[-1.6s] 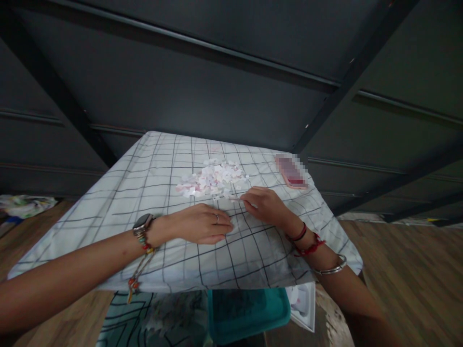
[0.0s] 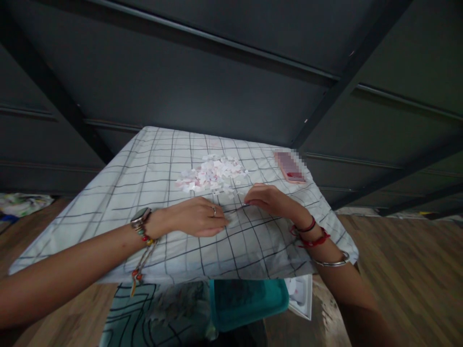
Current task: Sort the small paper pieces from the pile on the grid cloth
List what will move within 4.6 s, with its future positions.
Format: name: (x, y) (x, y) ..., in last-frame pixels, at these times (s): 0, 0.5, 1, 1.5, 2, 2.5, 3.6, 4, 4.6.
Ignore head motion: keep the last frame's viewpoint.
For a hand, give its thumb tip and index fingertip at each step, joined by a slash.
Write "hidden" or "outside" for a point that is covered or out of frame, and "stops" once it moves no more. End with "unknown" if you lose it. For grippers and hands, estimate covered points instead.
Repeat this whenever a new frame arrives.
small translucent pink ruler: (242, 206) (249, 228) (262, 267) (269, 266) (237, 180) (244, 186) (237, 188) (238, 194) (242, 203)
left hand: (223, 229)/(227, 227) (221, 230)/(226, 229) (222, 233)/(226, 229) (220, 228)/(223, 223) (195, 192)/(204, 186) (204, 209)/(213, 211) (217, 229)/(226, 226) stops
right hand: (250, 202)/(247, 208) (260, 225)/(254, 229) (277, 268)/(268, 268) (282, 272)/(273, 267) (246, 181)/(240, 180) (252, 183)/(248, 185) (245, 186)/(243, 192) (247, 192)/(244, 197) (252, 199)/(247, 204)

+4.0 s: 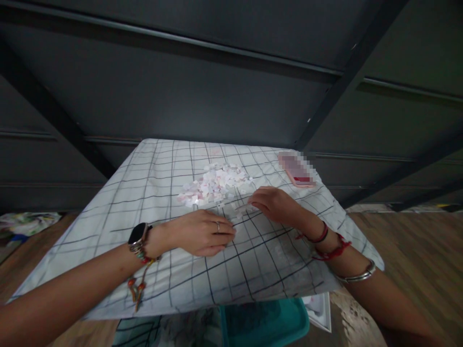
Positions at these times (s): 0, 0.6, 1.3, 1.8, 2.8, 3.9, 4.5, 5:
small translucent pink ruler: (244, 206) (249, 216) (251, 216) (254, 210) (256, 209) (246, 189) (248, 201) (245, 205)
left hand: (224, 248)/(233, 243) (225, 246)/(234, 242) (228, 238)/(243, 228) (228, 233)/(238, 222) (226, 227)/(222, 223) (223, 230)/(218, 230) stops
right hand: (253, 203)/(251, 209) (259, 211)/(255, 216) (262, 212)/(258, 217) (268, 206)/(265, 209) (268, 209)/(263, 211) (256, 191)/(252, 192) (259, 203)/(254, 206) (256, 207)/(254, 211)

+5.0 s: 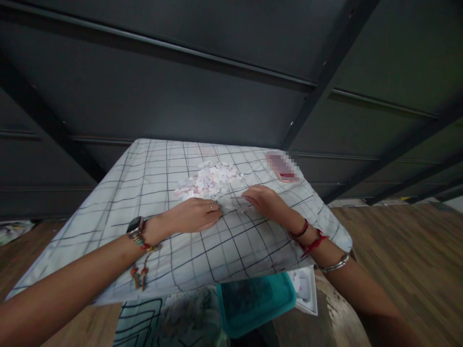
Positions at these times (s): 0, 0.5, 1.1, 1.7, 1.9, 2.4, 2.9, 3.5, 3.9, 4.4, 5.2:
small translucent pink ruler: (238, 198) (241, 212) (242, 219) (229, 218) (242, 216) (225, 218) (231, 241) (228, 235) (233, 228) (245, 236) (260, 266)
small cluster of white paper pieces: (231, 209) (231, 209) (231, 209) (231, 209) (231, 209) (231, 209) (219, 255) (221, 250) (225, 244) stops
left hand: (219, 218)/(217, 218) (219, 220)/(215, 220) (218, 243)/(218, 222) (187, 257)/(205, 226) (178, 260)/(196, 228) (175, 262)/(193, 230) (176, 257)/(194, 230) (177, 256)/(194, 231) (176, 256)/(194, 230) (176, 255)/(194, 229) (176, 261)/(194, 229)
right hand: (248, 199)/(246, 202) (250, 211)/(246, 214) (252, 220)/(247, 220) (238, 221)/(236, 225) (248, 218)/(249, 224) (232, 222)/(230, 225) (243, 240)/(241, 243) (242, 234)/(240, 237) (245, 230)/(244, 232) (260, 239)/(261, 245) (274, 269)/(264, 268)

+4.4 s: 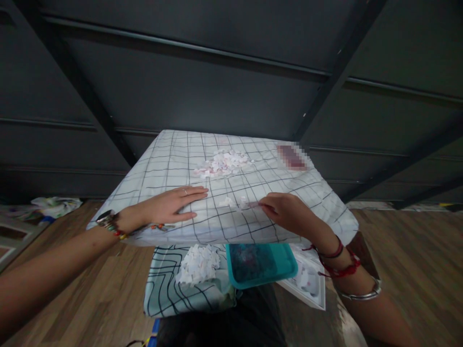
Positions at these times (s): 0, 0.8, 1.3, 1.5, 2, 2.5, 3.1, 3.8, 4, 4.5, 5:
small translucent pink ruler: (252, 204) (263, 225) (261, 226) (263, 240) (266, 238) (267, 233) (226, 199) (189, 213) (185, 227) (220, 188) (249, 159)
small cluster of white paper pieces: (231, 201) (231, 201) (231, 201) (231, 201) (231, 201) (231, 201) (222, 204) (179, 220) (172, 236) hidden hidden
left hand: (195, 215)/(209, 196) (195, 219)/(210, 197) (202, 223)/(215, 196) (205, 223)/(218, 196) (208, 227)/(220, 197) (209, 227)/(221, 197) (191, 221)/(200, 190) (174, 218)/(186, 191) (171, 212)/(184, 192) (187, 206)/(200, 186) (232, 212)/(249, 195)
right hand: (264, 207)/(265, 213) (274, 227)/(267, 228) (273, 229)/(267, 230) (272, 243)/(272, 249) (278, 240)/(271, 240) (279, 237)/(270, 235) (237, 199)/(236, 203) (194, 214)/(198, 219) (192, 230)/(193, 232) (230, 192)/(226, 191) (256, 157)/(252, 159)

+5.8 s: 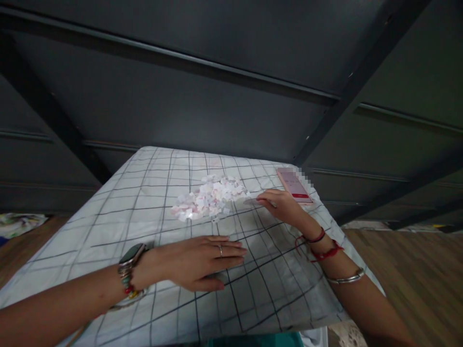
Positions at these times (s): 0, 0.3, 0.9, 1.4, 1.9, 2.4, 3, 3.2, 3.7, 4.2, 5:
small translucent pink ruler: (251, 201) (250, 206) (252, 200) (256, 195) (255, 200) (248, 196) (251, 201) (252, 206) (252, 210) (254, 206) (247, 210)
right hand: (260, 201)/(257, 204) (260, 202)/(258, 205) (261, 201)/(258, 204) (265, 197)/(262, 200) (264, 201)/(261, 206) (259, 199)/(255, 202) (262, 203)/(260, 207) (262, 205)/(262, 210) (263, 212)/(262, 215) (264, 209)/(264, 213) (255, 211)/(253, 214)

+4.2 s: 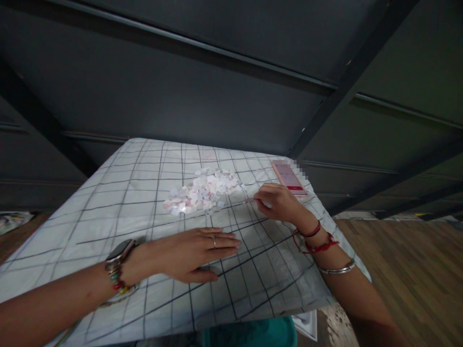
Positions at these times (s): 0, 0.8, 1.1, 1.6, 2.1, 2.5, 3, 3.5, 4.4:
small translucent pink ruler: (249, 200) (241, 203) (240, 206) (237, 200) (239, 195) (238, 197) (226, 207) (222, 209) (226, 213)
left hand: (217, 280)/(243, 254) (216, 281)/(243, 256) (216, 286)/(241, 265) (214, 288)/(230, 273) (213, 287)/(226, 274) (184, 213)/(203, 200) (180, 216)/(187, 179) (186, 230)/(199, 193) (185, 232)/(201, 199)
right hand: (258, 202)/(258, 206) (249, 204)/(247, 207) (249, 206)/(246, 209) (247, 203)/(245, 206) (248, 200)/(247, 203) (249, 201)/(246, 203) (238, 208)/(236, 210) (233, 211)/(236, 215) (235, 213)/(239, 218)

